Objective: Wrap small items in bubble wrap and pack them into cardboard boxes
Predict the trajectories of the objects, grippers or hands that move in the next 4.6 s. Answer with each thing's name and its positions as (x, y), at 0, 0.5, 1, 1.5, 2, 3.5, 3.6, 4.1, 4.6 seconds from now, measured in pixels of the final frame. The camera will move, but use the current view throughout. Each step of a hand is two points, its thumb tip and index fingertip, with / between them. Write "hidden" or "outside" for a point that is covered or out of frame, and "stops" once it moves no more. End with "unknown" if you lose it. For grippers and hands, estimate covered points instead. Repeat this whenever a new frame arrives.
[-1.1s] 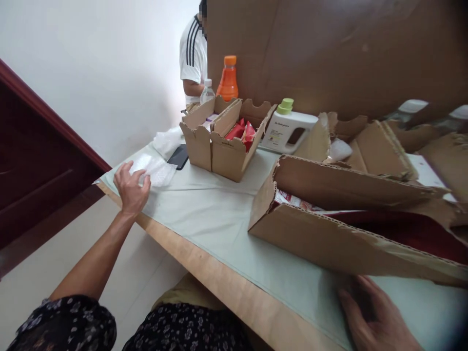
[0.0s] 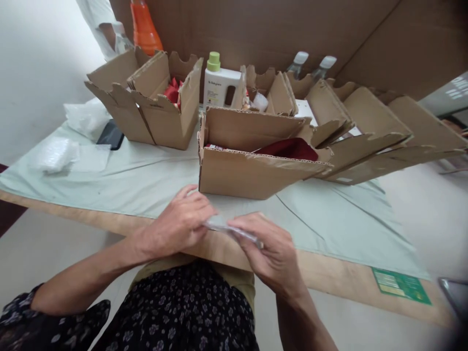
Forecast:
small bubble wrap sheet: (227, 226) (236, 216) (235, 216) (235, 212) (236, 207) (223, 229) stops
left hand: (204, 221)/(218, 216) (197, 214)/(197, 192) (192, 210)/(195, 192) (210, 236)/(219, 217) (198, 209)/(198, 199) (203, 245)/(209, 228) (204, 245)/(209, 226) (207, 241)/(215, 235) (208, 239)/(216, 230)
right hand: (238, 229)/(226, 227) (269, 214)/(265, 211) (268, 213)/(273, 200) (249, 231)/(246, 214) (262, 209)/(263, 205) (242, 279)/(240, 261) (233, 270)/(227, 257) (236, 248)/(229, 236) (233, 243)/(225, 236)

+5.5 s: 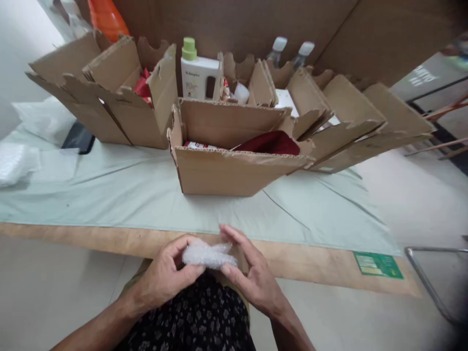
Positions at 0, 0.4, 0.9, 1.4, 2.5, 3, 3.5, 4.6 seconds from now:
cardboard box with dark red pouch: (238, 153) (238, 153) (235, 152) (239, 147) (254, 186) (196, 181) (201, 143) (196, 93)
small bubble wrap sheet: (209, 256) (348, 175) (236, 177) (186, 97) stops
left hand: (204, 262)/(208, 254) (185, 181)/(191, 150) (192, 172)/(203, 171) unknown
right hand: (220, 262)/(218, 232) (356, 175)/(350, 159) (251, 152)/(267, 159) (336, 153)/(324, 144) (261, 228)/(270, 216) (231, 249)/(231, 227) (217, 213)/(224, 187) (212, 189)/(207, 170)

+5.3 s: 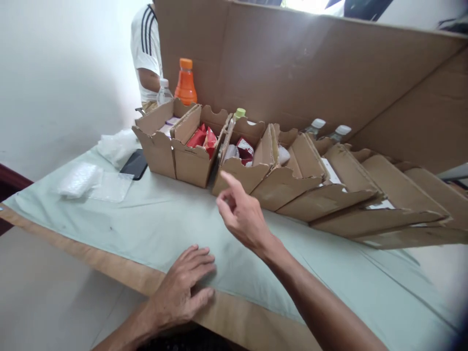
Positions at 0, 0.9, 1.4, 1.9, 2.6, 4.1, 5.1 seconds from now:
cardboard box with bright red snack bags: (200, 145) (231, 270) (279, 226) (287, 219) stops
small bubble wrap sheet: (112, 187) (112, 187) (112, 187) (112, 187) (115, 186) (243, 279) (237, 275)
left hand: (205, 287)/(218, 268) (173, 288)/(164, 251) (217, 245)/(210, 227) (195, 245)/(200, 229) (128, 199)/(127, 195) (204, 258)/(206, 239) (204, 272)/(204, 250)
right hand: (220, 200)/(217, 175) (342, 324)/(332, 270) (291, 265)/(294, 263) (280, 252)/(281, 250) unknown

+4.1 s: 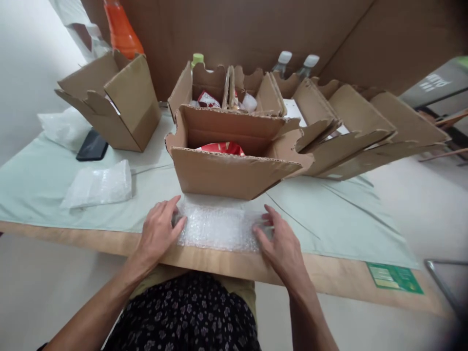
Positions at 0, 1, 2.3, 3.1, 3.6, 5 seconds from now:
small bubble wrap sheet: (218, 224) (215, 223) (229, 235) (227, 233) (224, 230) (331, 170)
left hand: (178, 214)/(178, 198) (181, 226)/(178, 208) (210, 256)/(217, 239) (215, 247)/(221, 240) (209, 241)/(209, 225) (204, 188)/(201, 149)
right hand: (261, 225)/(265, 208) (252, 222)/(247, 209) (267, 291)/(266, 260) (240, 253)/(235, 246) (234, 243)/(228, 237) (324, 200)/(322, 189)

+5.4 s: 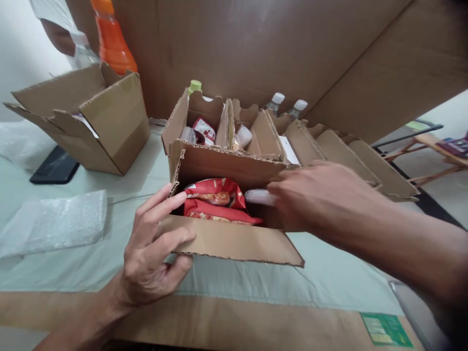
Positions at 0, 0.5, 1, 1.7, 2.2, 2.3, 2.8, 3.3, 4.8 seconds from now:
cardboard box with bright red snack bags: (230, 210) (231, 203) (229, 206) (208, 249) (79, 240) (71, 239) (88, 203) (81, 201) (96, 202)
small bubble wrap sheet: (260, 197) (253, 200) (124, 160) stops
left hand: (184, 243)/(194, 241) (182, 243)/(185, 224) (185, 247)/(177, 211) (153, 312)/(139, 271) unknown
right hand: (262, 199)/(288, 207) (269, 202)/(256, 200) (258, 252)/(263, 239) (246, 297)/(249, 285) (161, 208)/(162, 167) (158, 202)/(156, 163) (154, 209)/(154, 190) (139, 225)/(149, 192) (154, 241)/(156, 206)

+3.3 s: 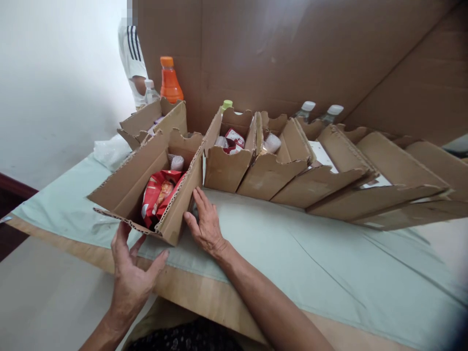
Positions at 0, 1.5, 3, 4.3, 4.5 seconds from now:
cardboard box with bright red snack bags: (155, 188) (169, 186) (189, 142) stops
cardboard box with white and purple packs: (155, 122) (155, 122) (155, 122) (148, 139) (138, 153)
larger bubble wrap sheet: hidden hidden (127, 200) (290, 255) (291, 253)
left hand: (166, 246)/(127, 219) (174, 264)/(144, 236) (133, 211)/(139, 208) (137, 145)/(134, 147) (128, 164)/(127, 167)
right hand: (184, 213)/(191, 189) (197, 226)/(198, 199) (189, 224)/(183, 223) (317, 248)/(316, 241) (322, 248)/(319, 241)

